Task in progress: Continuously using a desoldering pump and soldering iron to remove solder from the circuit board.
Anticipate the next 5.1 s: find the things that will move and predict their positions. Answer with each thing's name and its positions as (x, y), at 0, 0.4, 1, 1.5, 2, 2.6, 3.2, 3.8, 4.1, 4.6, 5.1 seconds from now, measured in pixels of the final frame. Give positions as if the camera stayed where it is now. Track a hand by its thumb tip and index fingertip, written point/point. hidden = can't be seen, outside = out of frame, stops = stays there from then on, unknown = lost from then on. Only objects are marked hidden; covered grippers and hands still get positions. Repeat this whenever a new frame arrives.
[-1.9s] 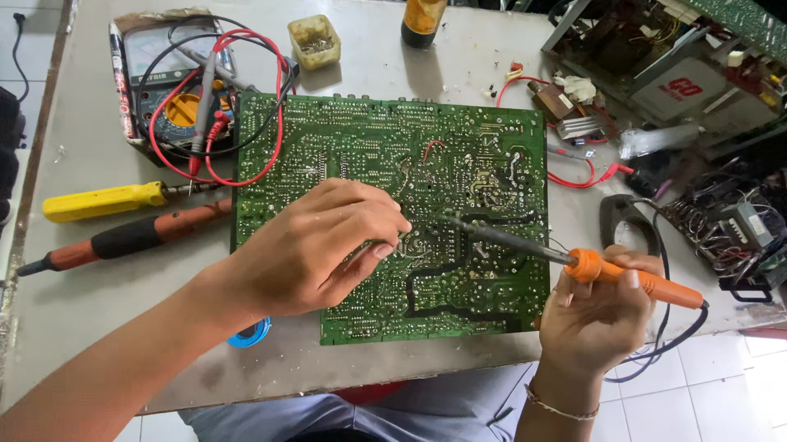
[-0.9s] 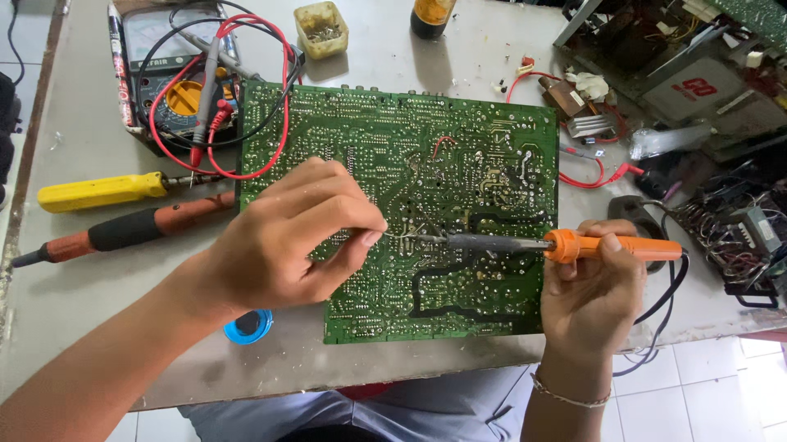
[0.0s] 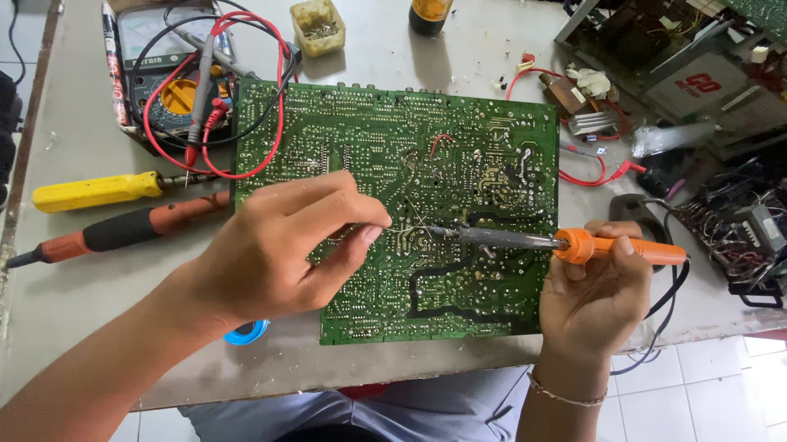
thin silver solder wire: (398, 230) (403, 241) (408, 245) hidden hidden hidden (413, 236) (414, 231) stops
left hand: (368, 225)/(377, 231) (377, 232)/(380, 244) (382, 244)/(396, 241) (323, 214)/(385, 198) (333, 206)/(383, 193) (369, 217)/(412, 196) (396, 234)/(397, 237) (402, 235)/(401, 236) stops

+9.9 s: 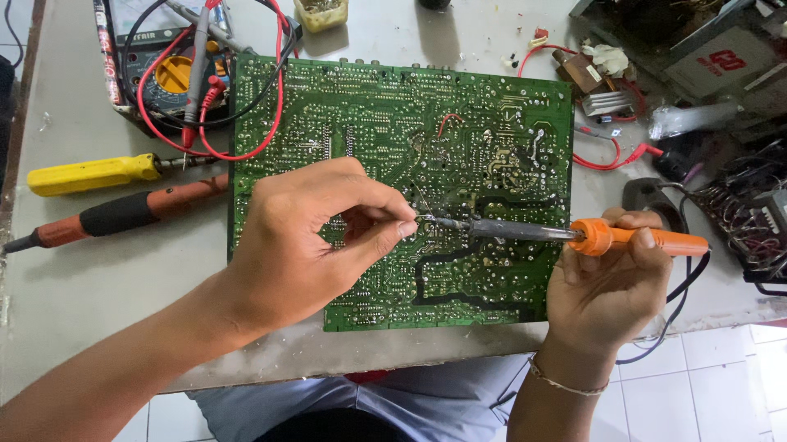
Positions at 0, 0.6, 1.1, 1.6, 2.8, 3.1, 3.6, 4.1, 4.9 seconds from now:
thin silver solder wire: (421, 217) (421, 216) (423, 216) (425, 219) (425, 219) (410, 192) (294, 240) stops
left hand: (411, 218)/(405, 222) (413, 216)/(403, 221) (411, 216)/(408, 221) (412, 217)/(410, 224) (413, 220)/(410, 225) (395, 191)/(387, 203) (333, 117)/(331, 136) (323, 118)/(325, 121) (322, 121)/(324, 124)

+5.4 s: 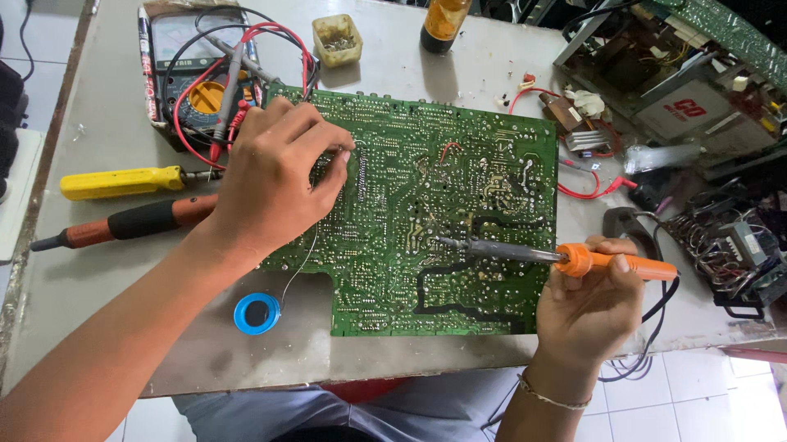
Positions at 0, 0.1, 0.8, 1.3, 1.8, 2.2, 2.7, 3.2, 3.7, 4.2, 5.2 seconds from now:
orange-handled soldering iron: (568, 259) (570, 259) (572, 259) (570, 260) (583, 264) (597, 261) (648, 263) (613, 257) (627, 254) (631, 255) (601, 258)
thin silver solder wire: (311, 249) (311, 249) (311, 248) (310, 251) (301, 268) (304, 266) (310, 258) (306, 261) (318, 244) (323, 229) (321, 236)
left hand: (341, 147)/(341, 150) (341, 148)/(343, 150) (342, 149)/(344, 150) (362, 160)/(358, 165) (413, 201)/(421, 194) (416, 193)/(413, 193) (451, 161)/(456, 155) (455, 148)/(448, 153) (459, 159)/(464, 149) (428, 132)/(455, 155) (450, 135)/(461, 153)
right hand: (618, 262)/(606, 254) (620, 262)/(608, 254) (622, 263)/(612, 255) (621, 263)/(611, 252) (629, 268)/(622, 259) (639, 269)/(627, 261) (700, 289)/(719, 303) (651, 284)/(653, 282) (662, 286)/(670, 289) (643, 295)/(663, 291) (634, 278)/(637, 282)

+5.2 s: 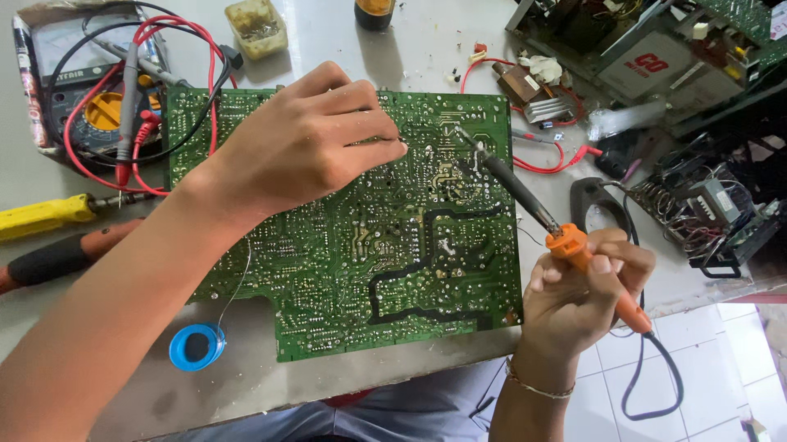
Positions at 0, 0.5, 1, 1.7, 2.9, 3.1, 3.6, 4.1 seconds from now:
orange-handled soldering iron: (563, 239) (567, 239) (573, 240) (570, 247) (507, 291) stops
thin silver solder wire: (248, 255) (249, 257) (253, 253) (244, 286) (245, 278) (241, 274) stops
left hand: (382, 124)/(397, 143) (400, 136)/(406, 156) (390, 171)/(409, 173) (373, 216)/(365, 220) (321, 206)/(314, 209) (312, 200)/(305, 203) (312, 200)/(303, 206) (319, 202)/(309, 204)
right hand: (598, 258)/(602, 261) (579, 268)/(602, 266) (588, 268)/(608, 270) (605, 261)/(608, 267) (548, 295)/(543, 318) (543, 298)/(540, 307) (538, 307)/(540, 309) (543, 309)/(540, 319)

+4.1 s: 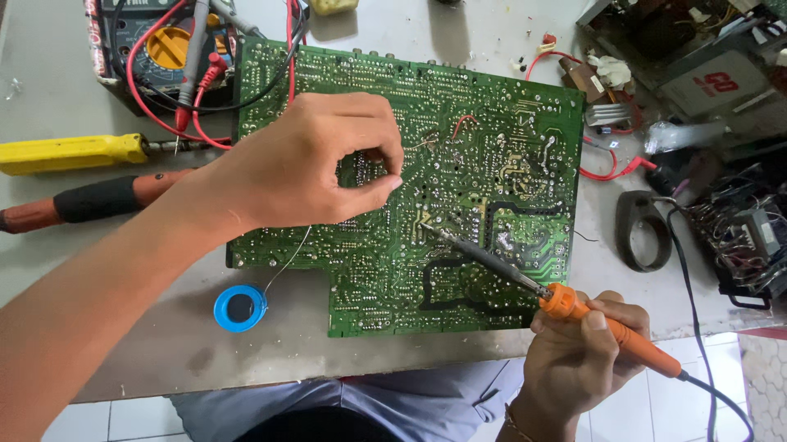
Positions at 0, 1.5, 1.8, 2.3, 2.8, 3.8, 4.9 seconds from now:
orange-handled soldering iron: (555, 298) (552, 302) (553, 304) (569, 309) (630, 293) (568, 287) (570, 288)
left hand: (394, 177)/(388, 178) (377, 153)/(404, 184) (382, 152)/(409, 187) (409, 157)/(412, 178) (398, 164)/(412, 186) (405, 177)/(405, 192) (385, 181)/(401, 200)
right hand: (594, 317)/(588, 327) (592, 321)/(584, 326) (591, 320)/(594, 336) (610, 325)/(620, 322) (690, 316)/(692, 315) (608, 301)/(610, 304) (612, 302)/(611, 316)

